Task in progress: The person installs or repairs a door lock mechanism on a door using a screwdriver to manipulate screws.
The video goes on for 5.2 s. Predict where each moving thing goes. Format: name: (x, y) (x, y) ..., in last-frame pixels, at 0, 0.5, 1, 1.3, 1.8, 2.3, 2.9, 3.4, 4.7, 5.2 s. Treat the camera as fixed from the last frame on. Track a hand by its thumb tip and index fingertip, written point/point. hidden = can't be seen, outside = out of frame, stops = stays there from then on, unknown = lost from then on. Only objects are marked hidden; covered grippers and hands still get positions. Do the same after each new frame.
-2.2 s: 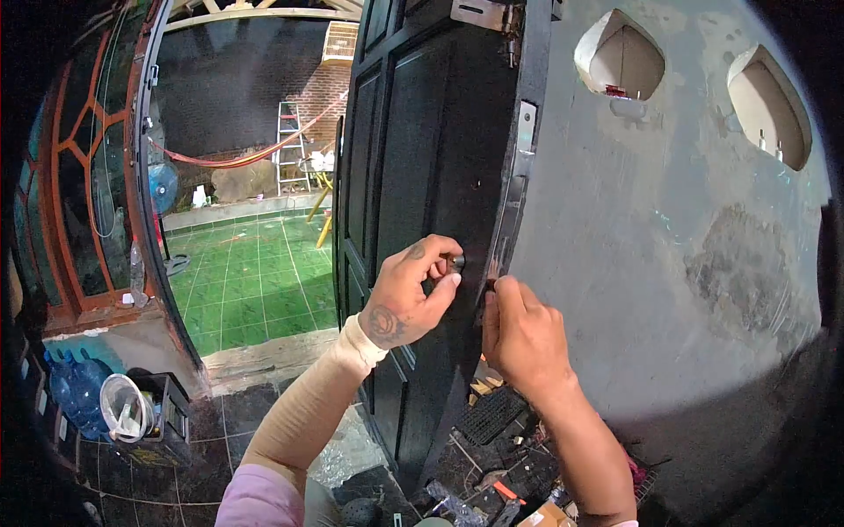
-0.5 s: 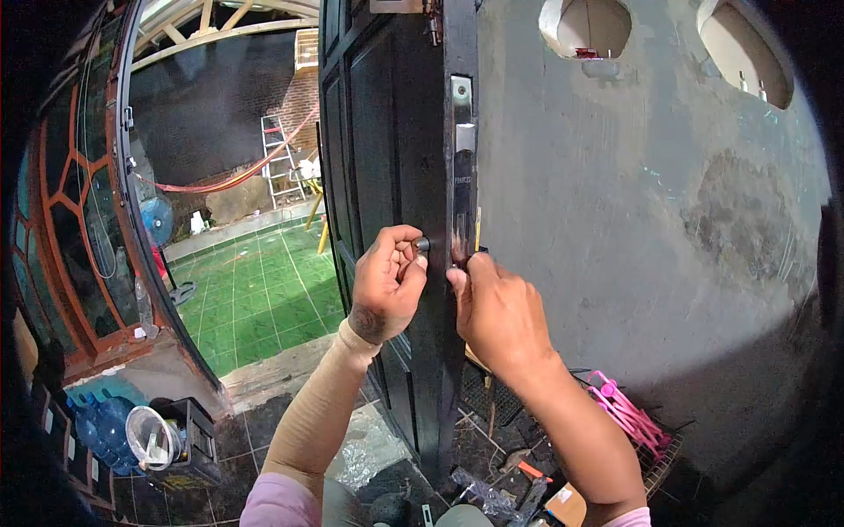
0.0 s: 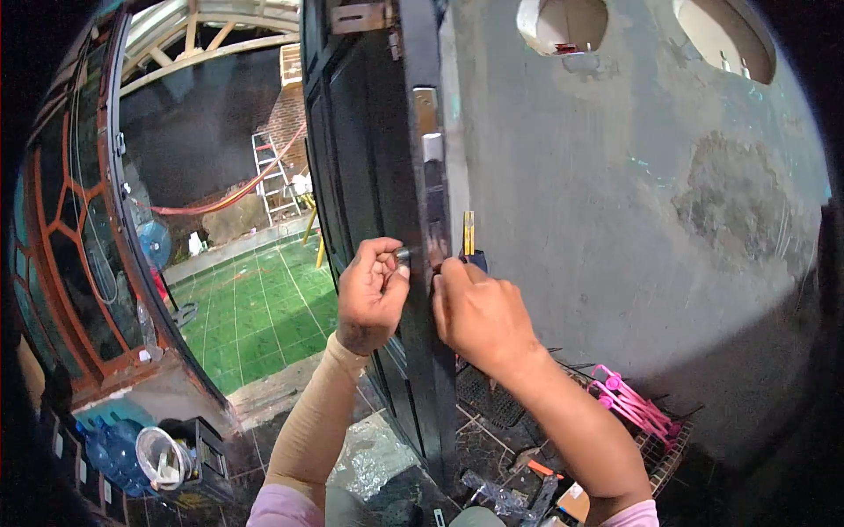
screwdriver with orange handle: hidden hidden hidden hidden hidden (458, 410) (425, 408) (439, 409) (510, 334) (516, 333)
left hand: (403, 270)/(398, 247) (378, 271)/(377, 252) (364, 281)/(360, 260) (365, 280)/(362, 257) (372, 278)/(370, 260) (371, 279)/(368, 259) (376, 274)/(371, 258) (380, 271)/(377, 257) (394, 267)/(389, 256) (394, 267)/(392, 255)
right hand: (440, 282)/(455, 282) (412, 297)/(431, 296) (404, 295)/(417, 300) (406, 298)/(421, 303) (401, 292)/(418, 308) (409, 298)/(424, 293) (404, 285)/(422, 309) (410, 282)/(424, 311) (584, 354)/(586, 367) (585, 351)/(588, 364)

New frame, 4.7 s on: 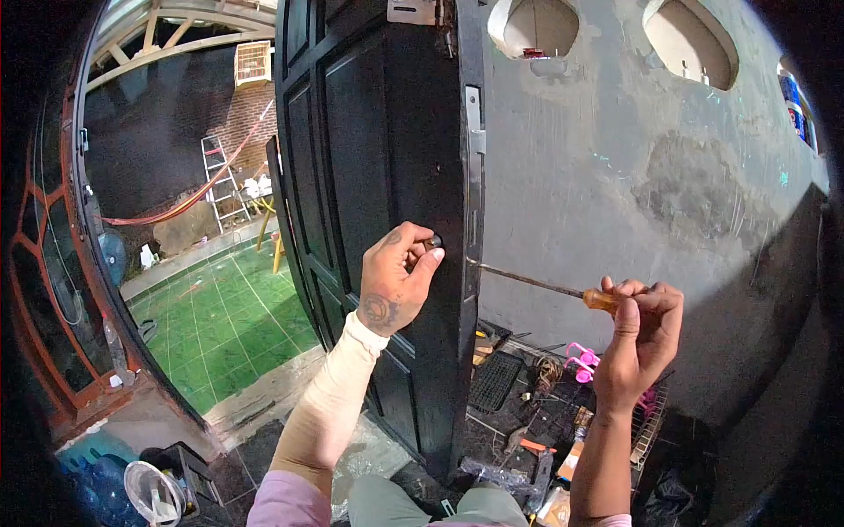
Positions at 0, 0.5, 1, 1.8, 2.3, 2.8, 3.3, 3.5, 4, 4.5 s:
screwdriver with orange handle: (570, 292) (570, 293) (561, 302) (561, 300) (570, 298) (564, 293) (564, 298) (564, 303) (561, 303) (551, 314)
right hand: (629, 298)/(631, 307) (626, 297)/(628, 306) (621, 323)/(628, 320) (624, 313)/(626, 314) (625, 311)/(629, 314) (616, 317)/(627, 310) (618, 310)/(626, 309) (617, 327)/(625, 312) (610, 347)/(611, 311) (593, 331)/(593, 326)

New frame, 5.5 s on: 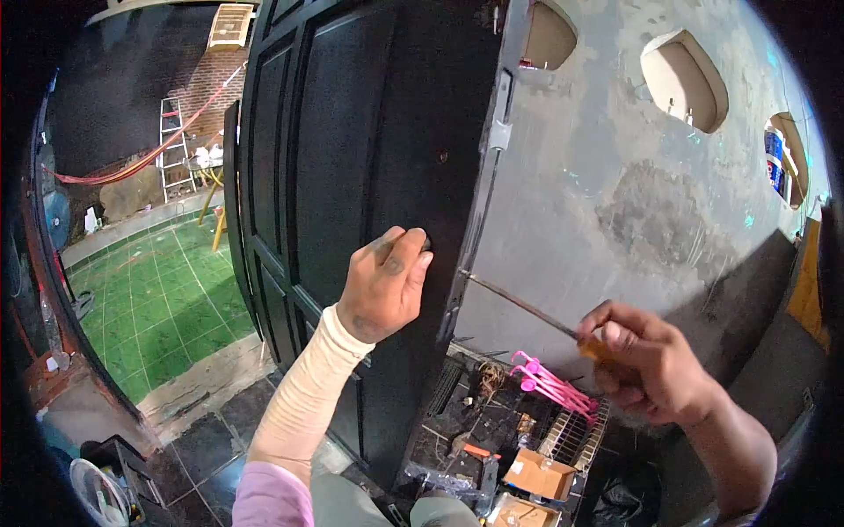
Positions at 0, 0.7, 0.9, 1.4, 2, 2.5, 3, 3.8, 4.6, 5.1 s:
screwdriver with orange handle: (567, 331) (568, 337) (560, 328) (568, 320) (563, 329) (567, 329) (569, 319) (558, 341) stops
small metal screw: (466, 273) (465, 277) (458, 275) (456, 277) (459, 278) (462, 273) (461, 275) (454, 279) (458, 279) (445, 280)
left hand: (426, 252)/(425, 233) (423, 257)/(422, 236) (420, 257)/(420, 236) (415, 260)/(413, 238) (506, 314)/(528, 312) (513, 298)/(529, 287) (502, 291)/(525, 283) (478, 295)/(512, 286) (477, 302)/(503, 290) (475, 299)/(504, 286)
right hand: (601, 338)/(584, 337) (597, 363)/(593, 330) (592, 369)/(582, 338) (599, 362)/(590, 328) (593, 365)/(595, 341) (588, 371)/(591, 342) (598, 364)/(603, 321) (587, 376)/(586, 366) (586, 362)/(581, 361) (586, 359)/(570, 379)

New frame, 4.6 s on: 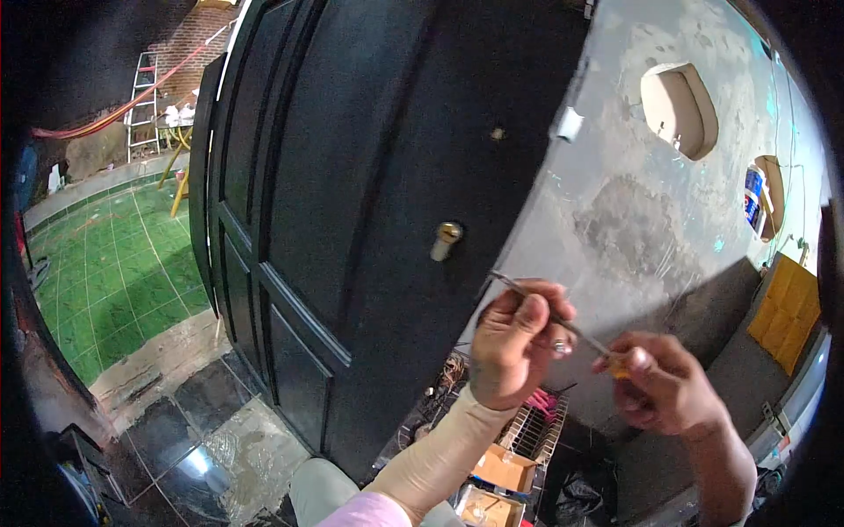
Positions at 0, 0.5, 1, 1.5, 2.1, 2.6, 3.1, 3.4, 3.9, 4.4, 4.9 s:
screwdriver with orange handle: (595, 345) (600, 343) (598, 349) (599, 339) (606, 343) (595, 346) (602, 334) (611, 324) (598, 331) (604, 336) (585, 337)
small metal screw: (494, 273) (495, 274) (499, 274) (498, 271) (495, 276) (503, 270) (526, 278) (534, 278) (513, 270) (524, 270) (507, 272)
left hand: (528, 300)/(553, 289) (527, 296)/(555, 285) (525, 289)/(553, 285) (526, 290)/(551, 279) (524, 284)/(551, 273) (529, 288)/(552, 272) (461, 301)/(435, 265) (475, 241)/(474, 228) (462, 246)/(468, 230) (465, 243)/(475, 226) (461, 254)/(456, 220)
right hand: (628, 363)/(612, 361) (630, 360)/(608, 378) (634, 362)/(622, 378) (640, 343)/(617, 367) (648, 365)/(627, 357) (640, 334)/(609, 377) (620, 365)/(622, 346) (625, 357)/(629, 331) (616, 366)/(613, 348) (620, 350)/(614, 374) (617, 373)/(595, 350)

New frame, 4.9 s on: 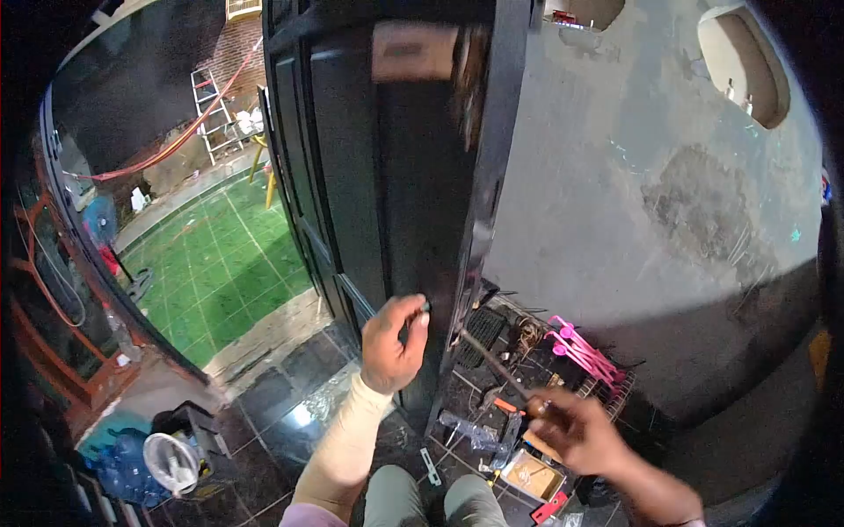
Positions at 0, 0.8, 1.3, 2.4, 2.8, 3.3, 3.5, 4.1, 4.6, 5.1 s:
screwdriver with orange handle: (520, 389) (514, 391) (507, 397) (512, 409) (512, 409) (523, 396) (524, 394) (532, 385) (540, 373) (545, 368)
small metal screw: (462, 331) (454, 330) (451, 335) (447, 340) (444, 337) (455, 333) (457, 331) (461, 324) (464, 318) (466, 338)
left hand: (425, 320)/(418, 297) (467, 350)/(486, 343) (460, 345)/(482, 347) (448, 357)/(466, 335) (445, 351)/(463, 339) (455, 343)/(470, 330) (457, 343)/(470, 323) (454, 327)/(479, 313) (467, 321)/(488, 304) (462, 334)/(487, 319)
right hand: (531, 427)/(530, 399) (530, 417)/(525, 400) (534, 404)/(510, 415) (539, 415)/(521, 427) (556, 413)/(525, 433) (540, 415)/(530, 413) (541, 411)/(546, 397) (552, 415)/(561, 393) (554, 403)/(557, 381) (562, 391)/(576, 368)

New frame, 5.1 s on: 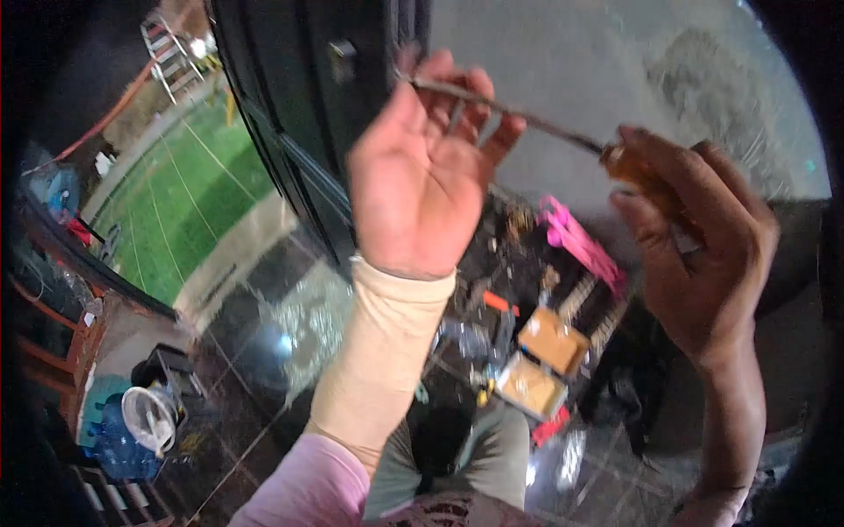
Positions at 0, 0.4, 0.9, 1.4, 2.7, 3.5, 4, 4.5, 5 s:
screwdriver with orange handle: (580, 141) (561, 189) (572, 185) (565, 174) (603, 192) (599, 201) (632, 207) (478, 217) (500, 255)
left hand: (400, 89)/(446, 60) (345, 141)/(337, 101) (333, 68)/(326, 45) (331, 67)/(322, 46) (351, 56)/(351, 43) stops
right hand: (627, 187)/(642, 143) (615, 242)/(631, 225) (610, 242)/(621, 212) (621, 235)/(638, 200) (660, 233)/(662, 239) (656, 252)/(675, 236) (693, 243)/(704, 244) (438, 53)/(450, 76) (433, 83)/(446, 79)

